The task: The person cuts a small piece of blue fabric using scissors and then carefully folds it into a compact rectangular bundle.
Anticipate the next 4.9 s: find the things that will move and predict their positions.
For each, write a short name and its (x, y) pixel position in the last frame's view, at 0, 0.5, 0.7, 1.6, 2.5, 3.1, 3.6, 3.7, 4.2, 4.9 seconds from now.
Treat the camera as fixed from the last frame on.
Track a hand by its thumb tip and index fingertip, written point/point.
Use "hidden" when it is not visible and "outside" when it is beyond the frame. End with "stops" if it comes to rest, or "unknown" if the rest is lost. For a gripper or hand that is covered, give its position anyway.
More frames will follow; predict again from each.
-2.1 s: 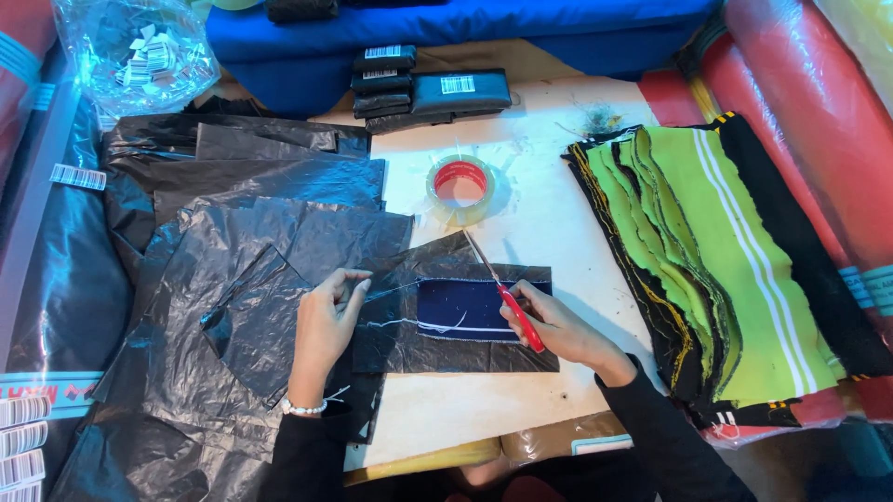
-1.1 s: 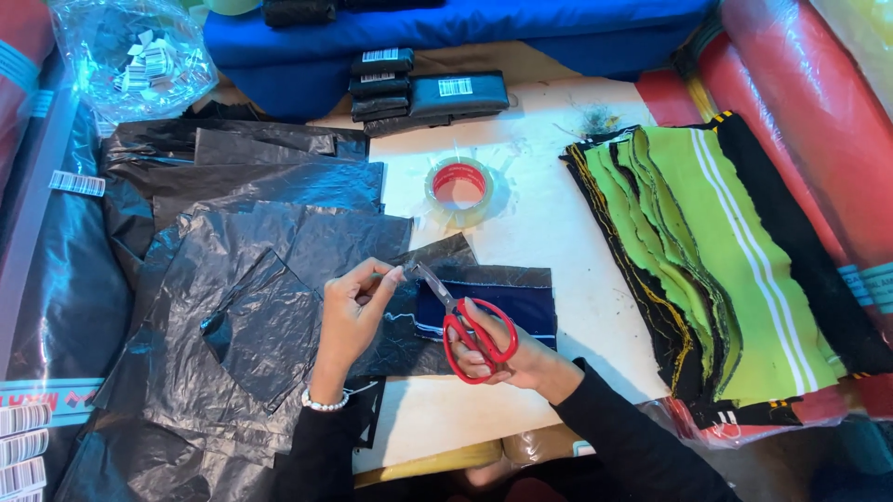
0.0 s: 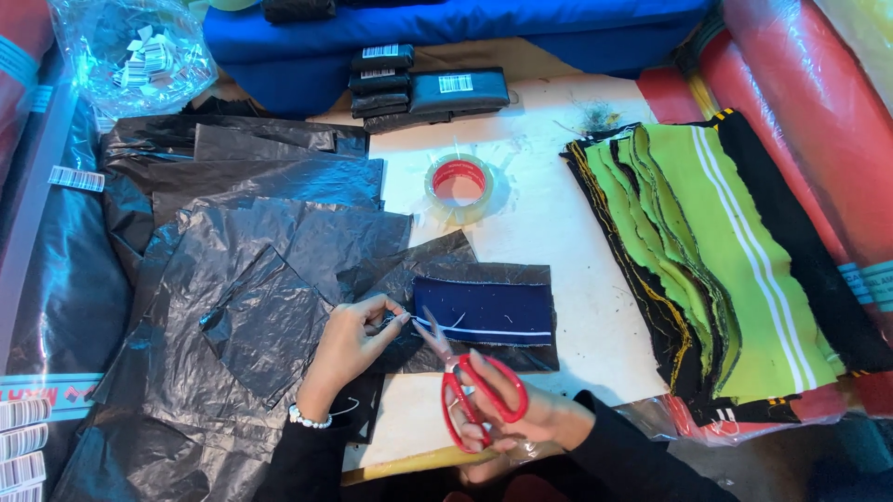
red-handled scissors: (465, 378) (440, 366) (437, 373) (448, 362) (527, 306) (436, 374) (431, 357) (431, 356) (453, 373) (464, 378)
loose white thread scraps: (412, 317) (407, 317) (404, 317) (385, 305) (392, 311) (401, 316) (397, 321) (397, 320) (390, 314) (387, 306)
left hand: (406, 317)/(398, 328) (403, 323)/(396, 330) (404, 322)/(396, 327) (384, 312)/(380, 313) (387, 316)/(388, 315) (399, 316)/(398, 322) (400, 321)/(396, 326) (400, 322)/(395, 328) (387, 316)/(385, 321) (383, 307)/(385, 308)
right hand: (475, 353)/(467, 428) (444, 338)/(437, 418) (444, 344)/(428, 425) (458, 336)/(442, 421) (540, 292)/(501, 315) (443, 349)/(426, 428) (440, 328)/(410, 384) (439, 327)/(408, 380) (447, 358)/(438, 403) (463, 376)/(457, 397)

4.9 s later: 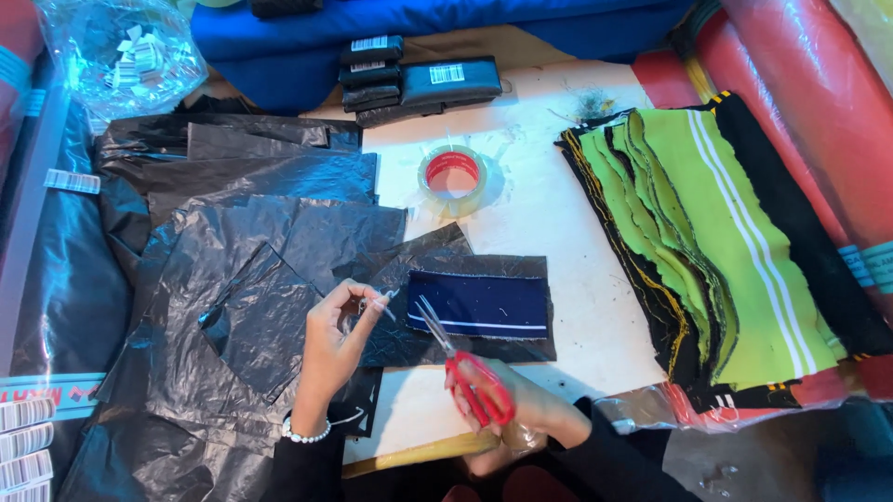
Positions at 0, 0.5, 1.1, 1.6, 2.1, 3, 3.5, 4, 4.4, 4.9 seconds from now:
red-handled scissors: (463, 370) (514, 292) (512, 292) (512, 292) (512, 292) (512, 292) (505, 289) (555, 246) (569, 256) (569, 256)
loose white thread scraps: (385, 300) (436, 296) (484, 286) (487, 258) (516, 242) (569, 122) hidden hidden hidden hidden
left hand: (381, 301)/(383, 302) (423, 296)/(433, 292) (466, 305)/(455, 245) (457, 284)/(452, 243) (443, 282)/(453, 267) (429, 278)/(435, 259) (421, 284)/(413, 281) stops
right hand: (462, 368)/(457, 389) (520, 298)/(526, 282) (493, 285)/(484, 279) (504, 248)/(502, 249) (520, 242)/(517, 238) (569, 135)/(576, 119) (503, 323)/(500, 286) (537, 270)/(551, 234) (485, 352)/(476, 333) (512, 308)/(515, 312)

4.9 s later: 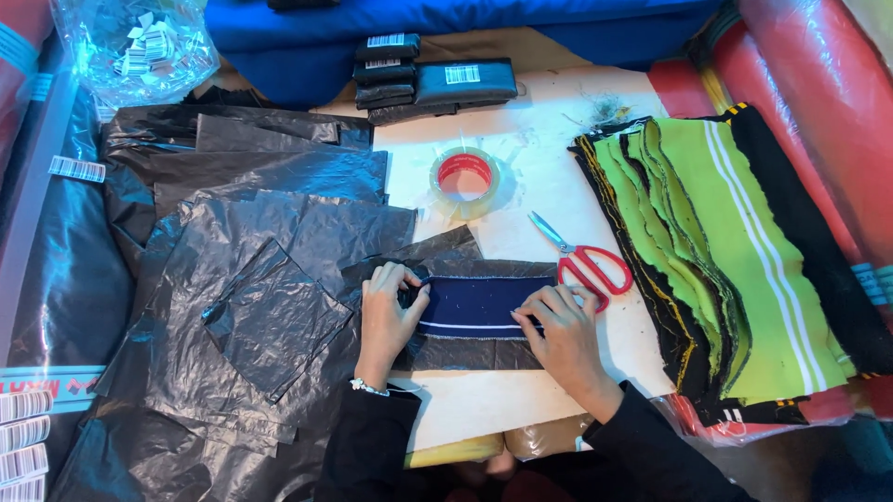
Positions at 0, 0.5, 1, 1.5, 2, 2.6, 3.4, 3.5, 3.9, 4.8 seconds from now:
left hand: (424, 287)/(420, 286) (427, 289)/(422, 288) (434, 292)/(424, 270) (441, 293)/(421, 245) (439, 291)/(422, 250) (380, 268)/(375, 252) (414, 288)/(411, 286) (417, 290)/(416, 292) (373, 265)/(375, 270) (449, 286)/(450, 288)
right hand: (518, 313)/(521, 317) (504, 282)/(502, 287) (480, 283)/(484, 274) (477, 275)/(473, 266) (470, 253)/(468, 259) (488, 243)/(483, 253) (498, 237)/(494, 241) (496, 237)/(493, 243) (495, 237)/(490, 245) (451, 275)/(449, 273)

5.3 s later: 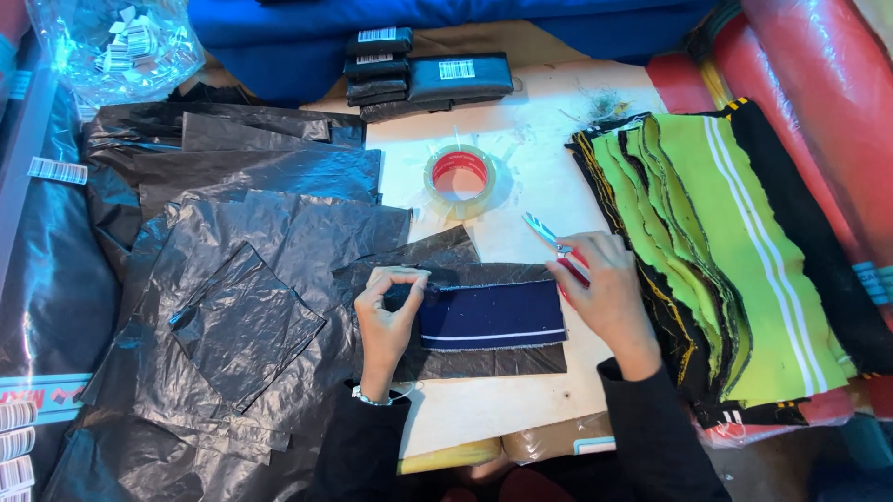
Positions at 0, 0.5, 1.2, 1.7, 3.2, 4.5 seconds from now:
red-handled scissors: (568, 257) (578, 263) (536, 292) (503, 295) (561, 275) (561, 275)
navy fabric piece with white stripes: (491, 315) (493, 315) (483, 316) (477, 317) (476, 320) (499, 333)
left hand: (421, 275)/(426, 275) (439, 299)/(430, 288) (423, 280)/(428, 285) (424, 281)/(427, 283) (431, 294)/(437, 250) (448, 319)/(449, 308)
right hand: (550, 267)/(555, 245) (589, 293)/(593, 262) (543, 313)/(545, 283) (504, 309)/(507, 283) (465, 278)/(464, 277) (534, 305)/(537, 300)

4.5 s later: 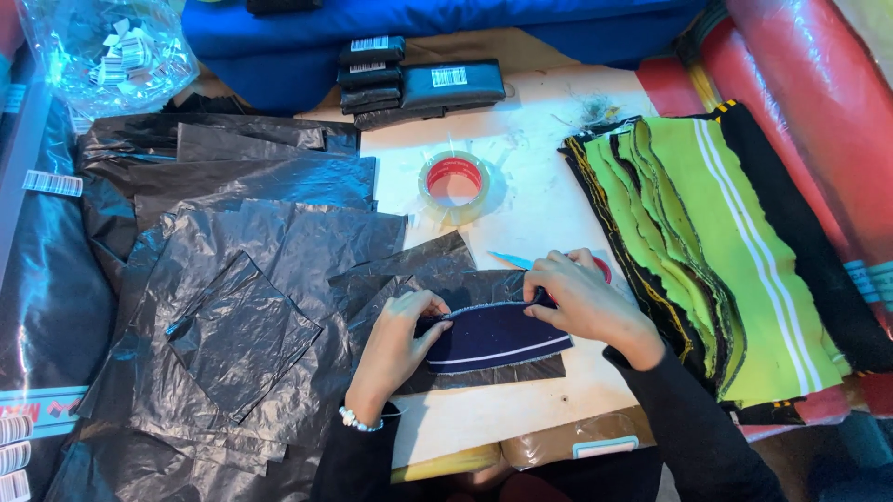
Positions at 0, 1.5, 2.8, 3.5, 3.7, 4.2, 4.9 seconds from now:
navy fabric piece with white stripes: (495, 337) (460, 322) (467, 323) (478, 313) (472, 311) (484, 313) (459, 316)
left hand: (445, 324)/(446, 313) (443, 316)/(433, 326) (444, 332)/(431, 288) (453, 325)/(446, 325) (446, 319)/(454, 300) (468, 322)/(465, 335) (443, 320)/(462, 350)
right hand: (530, 309)/(533, 304) (478, 322)/(473, 313) (491, 321)/(500, 312) (495, 299)/(517, 316) (488, 310)/(489, 300) (490, 300)/(505, 310) (465, 342)/(463, 340)

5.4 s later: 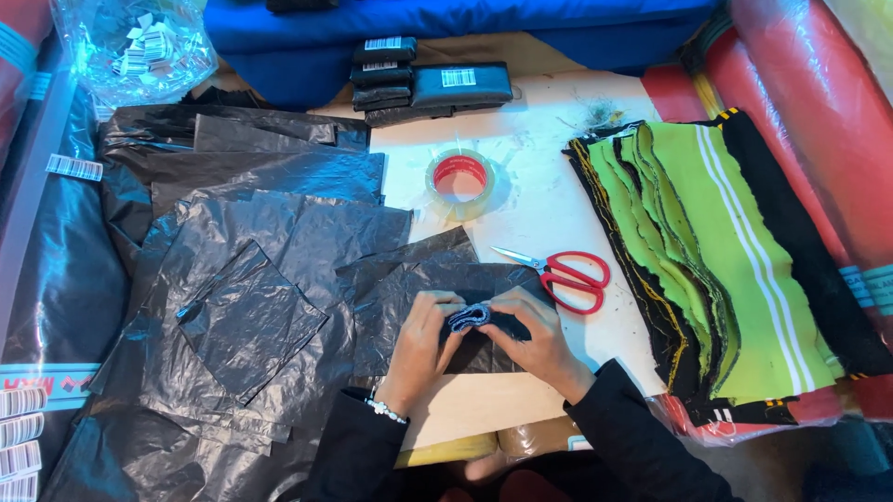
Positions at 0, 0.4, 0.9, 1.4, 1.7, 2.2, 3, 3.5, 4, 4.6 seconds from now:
small black plastic sheet: (467, 342) (467, 342) (467, 342) (467, 342) (467, 342) (475, 345) (477, 344) (482, 344) (488, 345) (495, 347)
left hand: (469, 325)/(462, 308) (469, 319)/(465, 310) (465, 317)/(453, 300) (445, 304)/(448, 294) (436, 303)/(444, 292) (445, 308)/(443, 302) (464, 315)/(459, 309) (467, 317)/(470, 308) (483, 326)/(473, 305) (482, 334)/(472, 313)
right hand: (478, 322)/(484, 305) (474, 327)/(457, 313) (487, 322)/(493, 286) (484, 312)/(489, 305) (474, 317)/(470, 302) (503, 293)/(500, 277) (520, 308)/(531, 301) (514, 294)/(520, 272) (509, 307)/(504, 277) (503, 296)/(498, 272)

